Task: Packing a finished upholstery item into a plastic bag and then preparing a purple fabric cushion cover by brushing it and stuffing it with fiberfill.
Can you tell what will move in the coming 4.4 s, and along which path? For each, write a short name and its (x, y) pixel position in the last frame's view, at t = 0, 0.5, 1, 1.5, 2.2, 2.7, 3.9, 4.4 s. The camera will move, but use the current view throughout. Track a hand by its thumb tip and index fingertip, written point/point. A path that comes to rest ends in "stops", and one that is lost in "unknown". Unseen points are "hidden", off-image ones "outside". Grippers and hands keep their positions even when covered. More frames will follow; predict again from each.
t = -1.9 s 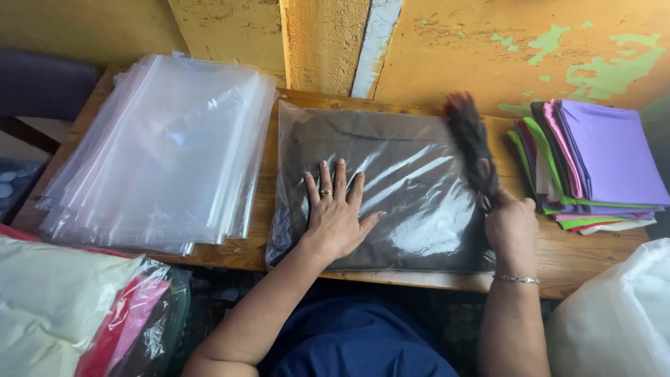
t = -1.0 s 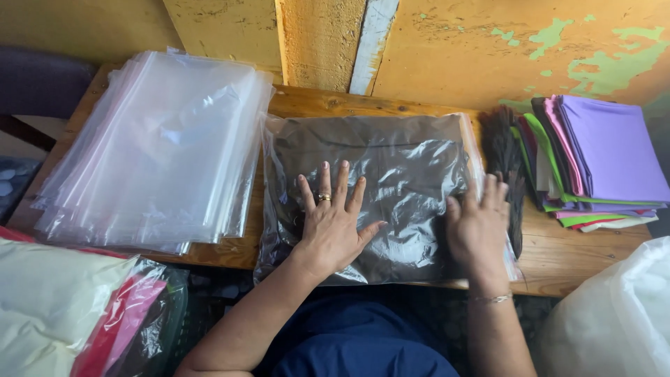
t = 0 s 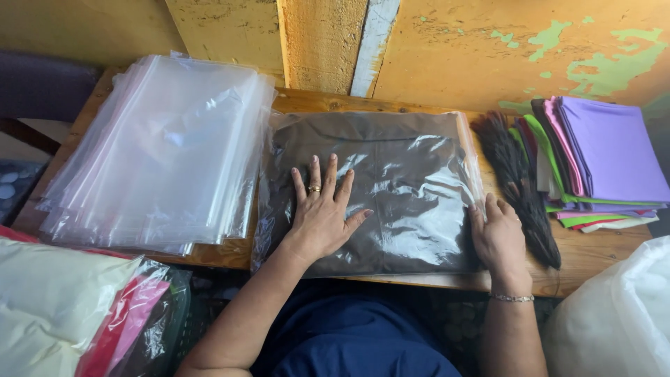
dark brown cushion in clear plastic bag: (372, 193) (366, 192) (374, 193) (381, 189) (382, 181) (381, 183) (384, 188) (376, 195)
dark feather duster: (519, 186) (519, 186) (516, 181) (444, 132) (358, 178) (358, 180) (394, 176) (500, 177)
left hand: (371, 211)/(349, 172) (378, 218)/(355, 175) (383, 226)/(360, 181) (398, 225)/(394, 184) (387, 225)/(371, 201) (365, 202)/(348, 193) (360, 179)/(345, 151) (351, 200)/(326, 171)
right hand: (470, 205)/(486, 194) (467, 194)/(487, 177) (509, 195)/(535, 180) (461, 177)/(459, 161) (393, 181)/(378, 173) (394, 200)/(385, 194) (411, 219)/(411, 201) (504, 196)/(506, 189)

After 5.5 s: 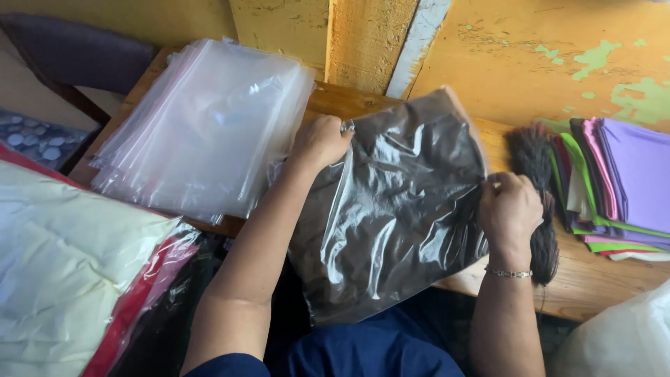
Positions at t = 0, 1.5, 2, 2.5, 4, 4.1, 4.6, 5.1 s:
dark brown cushion in clear plastic bag: (385, 207) (308, 236) (51, 325) outside outside outside (162, 216) (162, 216)
dark feather duster: (538, 199) hidden hidden hidden hidden hidden hidden (575, 171)
left hand: (350, 132)/(340, 136) (260, 179)/(245, 166) outside unknown

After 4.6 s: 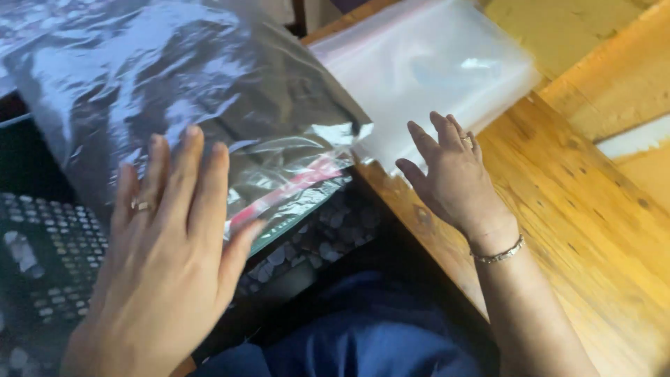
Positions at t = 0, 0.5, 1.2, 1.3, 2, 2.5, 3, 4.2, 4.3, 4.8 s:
dark feather duster: hidden outside (650, 218) (618, 229) outside outside outside stops
purple fabric cushion cover: hidden hidden outside outside outside outside outside outside (636, 272) (610, 252)
left hand: (264, 232)/(225, 154) (490, 241)/(505, 201) (553, 168)/(556, 149) (551, 158)/(554, 140) (573, 181)/(577, 166) (559, 182)/(562, 169) (585, 215)/(586, 208) (663, 267)/(643, 263) (613, 255)/(611, 234) (570, 230)/(600, 209)
right hand: (400, 165)/(411, 126) outside (530, 250)/(528, 231) (505, 265)/(492, 244) (565, 262)/(557, 246) (638, 340)/(634, 329) outside (626, 274)/(619, 276) (640, 275)/(628, 276) (608, 204)/(596, 218)

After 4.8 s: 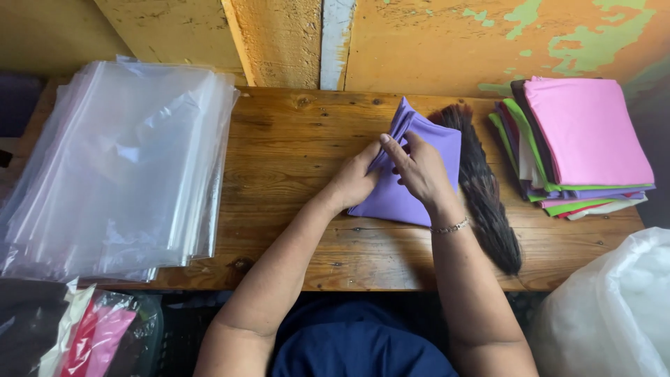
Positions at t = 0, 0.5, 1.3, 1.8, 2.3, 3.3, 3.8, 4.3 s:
dark feather duster: (482, 191) (482, 191) (482, 191) (463, 182) (454, 178) (419, 185) (289, 202) (318, 184)
purple fabric cushion cover: (414, 170) (363, 167) (382, 159) (369, 179) (351, 179) (368, 170) (367, 170) (368, 162)
left hand: (383, 169)/(391, 137) (351, 121)/(354, 123) (316, 139)/(317, 141) (262, 134)/(264, 116) (363, 192)/(347, 157) (325, 168)/(300, 145) (261, 145)/(267, 134) (279, 142)/(271, 129)
right hand: (383, 136)/(394, 145) (348, 156)/(351, 161) (440, 130)/(438, 137) (482, 131)/(476, 127) (485, 198)/(490, 176) (442, 178)/(446, 180) (324, 199)/(315, 176) (356, 180)/(352, 161)

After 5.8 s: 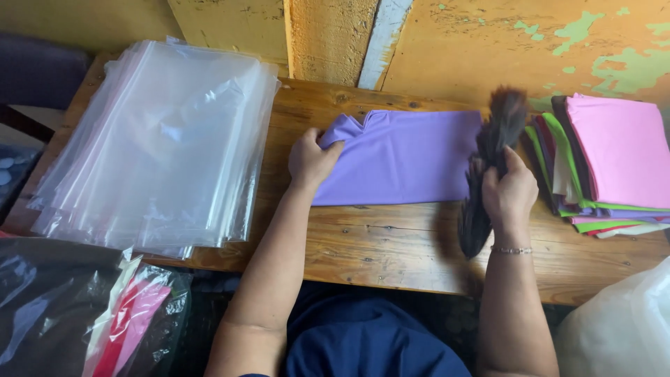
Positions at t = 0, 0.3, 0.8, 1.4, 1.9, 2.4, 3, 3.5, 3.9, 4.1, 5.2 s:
dark feather duster: (490, 173) (469, 208) (492, 178) (523, 140) (389, 190) (443, 166) (463, 176) (379, 173) (482, 174) (434, 159) (471, 172)
purple fabric cushion cover: (403, 159) (407, 153) (403, 133) (382, 169) (415, 180) (409, 169) (407, 170) (401, 157) (390, 157) (393, 159) (385, 158)
left hand: (341, 144)/(323, 135) (337, 130)/(335, 123) (392, 195)/(416, 193) (369, 212)/(350, 176) (400, 209)/(393, 174) (392, 206)/(376, 166) (364, 160)/(345, 138) (326, 145)/(318, 134) (355, 154)/(332, 144) (366, 162)/(343, 147) (385, 206)/(374, 174)
right hand: (489, 172)/(499, 154) (468, 203)/(454, 192) (454, 155)/(453, 134) (515, 167)/(532, 140) (406, 192)/(400, 183) (446, 171)/(450, 166) (455, 172)/(466, 171) (389, 177)/(384, 170) (473, 161)/(488, 165) (435, 166)/(436, 156) (475, 163)/(479, 155)

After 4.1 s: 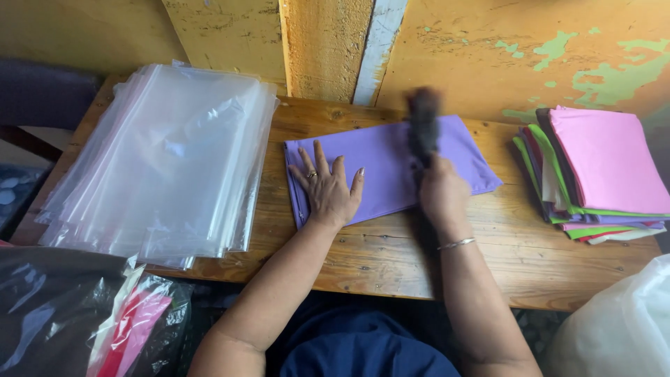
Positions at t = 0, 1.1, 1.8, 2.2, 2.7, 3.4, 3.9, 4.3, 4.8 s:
dark feather duster: (427, 170) (464, 181) (465, 187) (426, 178) (405, 181) (390, 186) (425, 178) (482, 191) (453, 187)
left hand: (361, 174)/(339, 160) (381, 216)/(370, 185) (384, 213)/(372, 202) (380, 213)/(373, 203) (378, 204)/(373, 203) (382, 209)/(374, 205) (378, 197)/(372, 198) (382, 206)/(372, 205) (375, 197)/(372, 197)
right hand: (429, 176)/(429, 167) (467, 172)/(471, 165) (474, 172)/(479, 159) (432, 173)/(432, 160) (410, 179)/(409, 161) (400, 185)/(397, 168) (432, 174)/(433, 156) (480, 175)/(490, 171) (455, 178)/(457, 169)

